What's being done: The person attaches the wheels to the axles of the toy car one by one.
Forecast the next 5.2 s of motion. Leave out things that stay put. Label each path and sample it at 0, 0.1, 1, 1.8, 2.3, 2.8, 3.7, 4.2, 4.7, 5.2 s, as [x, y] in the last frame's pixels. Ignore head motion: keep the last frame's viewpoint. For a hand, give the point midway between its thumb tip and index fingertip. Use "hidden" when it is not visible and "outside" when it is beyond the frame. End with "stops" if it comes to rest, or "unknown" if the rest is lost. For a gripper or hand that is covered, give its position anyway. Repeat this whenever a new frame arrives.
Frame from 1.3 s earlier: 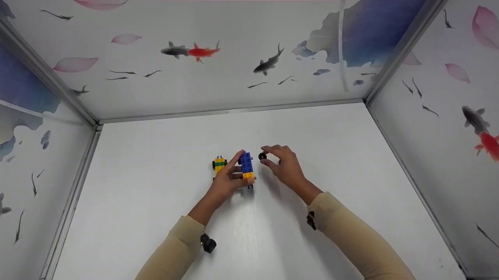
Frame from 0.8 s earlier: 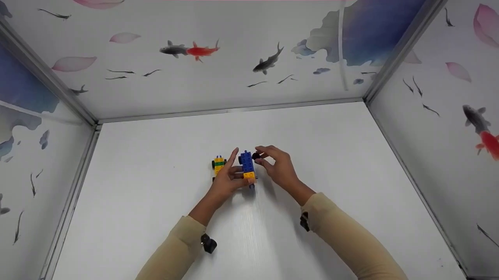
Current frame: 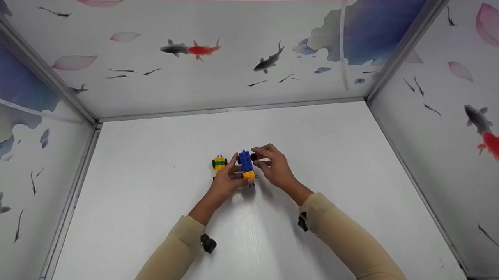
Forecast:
black toy wheel: hidden hidden hidden hidden hidden [282, 162] [273, 168] [260, 173] stops
right hand: [256, 157] [257, 158] [259, 159] [258, 160] [270, 158] [286, 166] [274, 172] [262, 176] stops

